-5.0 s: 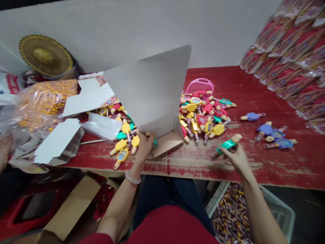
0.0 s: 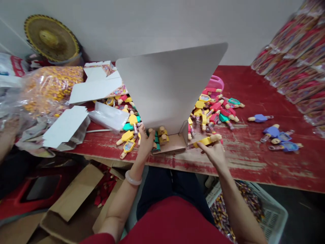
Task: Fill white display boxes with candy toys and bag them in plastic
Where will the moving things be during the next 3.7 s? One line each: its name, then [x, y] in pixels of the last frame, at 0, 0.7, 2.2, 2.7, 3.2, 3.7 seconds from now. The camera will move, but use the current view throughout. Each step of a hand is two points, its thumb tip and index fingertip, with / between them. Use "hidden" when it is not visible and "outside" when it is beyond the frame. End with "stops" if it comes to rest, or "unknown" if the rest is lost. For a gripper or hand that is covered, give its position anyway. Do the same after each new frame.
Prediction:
yellow candy toy: [207, 141] [168, 144] [168, 144] [168, 144] [168, 144] hidden
red candy toy: hidden hidden hidden [198, 120] [200, 145] [172, 136]
left hand: [154, 130]/[148, 125] [155, 130]/[147, 124] [165, 139]/[166, 127] stops
right hand: [194, 142]/[201, 135] [186, 144]/[190, 136] [167, 125]/[167, 124] [191, 124]/[191, 120] [202, 146]/[200, 139] [171, 136]/[174, 132]

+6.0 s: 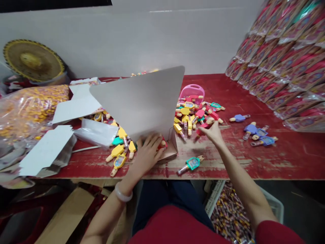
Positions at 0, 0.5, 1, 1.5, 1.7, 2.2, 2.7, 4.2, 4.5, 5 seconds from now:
cardboard display box with printed lid: [150, 123] [149, 122] [143, 122] [135, 123] [141, 123] [148, 120] [144, 121] [134, 121] [147, 123] [148, 120]
red candy toy: hidden [170, 141] [171, 133] [170, 134] stops
red candy toy: hidden hidden hidden [209, 111] [207, 123] [175, 146] [172, 144] [172, 140] stops
purple candy toy: [240, 118] [240, 118] [240, 118] [240, 118] [240, 118] [240, 118] [240, 118] [228, 122] [177, 156] [164, 150]
left hand: [160, 148]/[162, 137] [163, 145]/[166, 141] [168, 134]/[169, 135] [167, 137]/[170, 137] [168, 135]/[171, 136] [151, 141]/[153, 137] [144, 144]/[130, 136] [147, 144]/[130, 137] [145, 144]/[131, 136] [145, 145]/[132, 136]

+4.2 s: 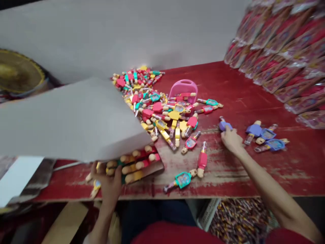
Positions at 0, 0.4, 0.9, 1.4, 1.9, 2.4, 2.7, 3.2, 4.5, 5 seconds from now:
cardboard display box with printed lid: [104, 139] [121, 139] [121, 137] [122, 136] [122, 136] [123, 135] [116, 140] [141, 185] [143, 153] [134, 161]
purple candy toy: [225, 127] [157, 181] [143, 171] [144, 171] [144, 171] [144, 171] [144, 171] hidden hidden hidden
red candy toy: [203, 160] [203, 160] [203, 160] [202, 167] [158, 175] [157, 165] [153, 167] hidden hidden hidden
left hand: [122, 166]/[99, 160] [120, 166]/[101, 159] [120, 167]/[103, 158] [120, 167]/[103, 158] [119, 167]/[101, 158] [120, 165]/[101, 157] [104, 159]/[91, 146] [119, 218]/[116, 205] [123, 173]/[126, 167] [123, 174]/[126, 171]
right hand: [226, 131]/[227, 127] [166, 188]/[166, 179] [152, 167]/[159, 158] [199, 179]/[202, 165] [158, 181]/[162, 176] [155, 163]/[162, 155] [150, 164]/[156, 158] [170, 194]/[170, 195] [164, 165]/[162, 165] [126, 141]/[131, 127]

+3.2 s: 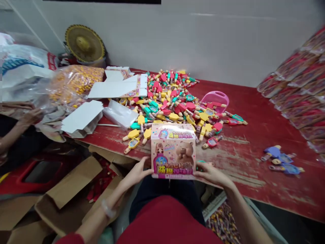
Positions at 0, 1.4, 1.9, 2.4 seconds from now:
cardboard display box with printed lid: [173, 152] [174, 133] [170, 135] [175, 139]
left hand: [154, 168]/[151, 160] [153, 143]/[156, 140] [153, 144]/[155, 143] unknown
right hand: [196, 165]/[194, 167] [187, 149]/[186, 147] [178, 115]/[180, 108] [146, 145]/[154, 146]

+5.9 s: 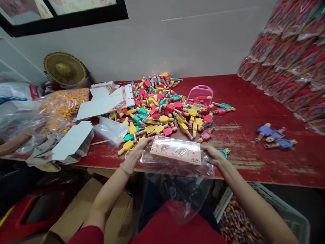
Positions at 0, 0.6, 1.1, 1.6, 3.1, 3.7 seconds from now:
cardboard display box with printed lid: [176, 151] [179, 163] [183, 179] [167, 147] stops
clear plastic bag: [178, 173] [180, 171] [183, 169] [171, 153] stops
white plastic basket of candy tubes: [259, 217] [259, 217] [259, 217] [259, 217] [242, 218] [238, 216]

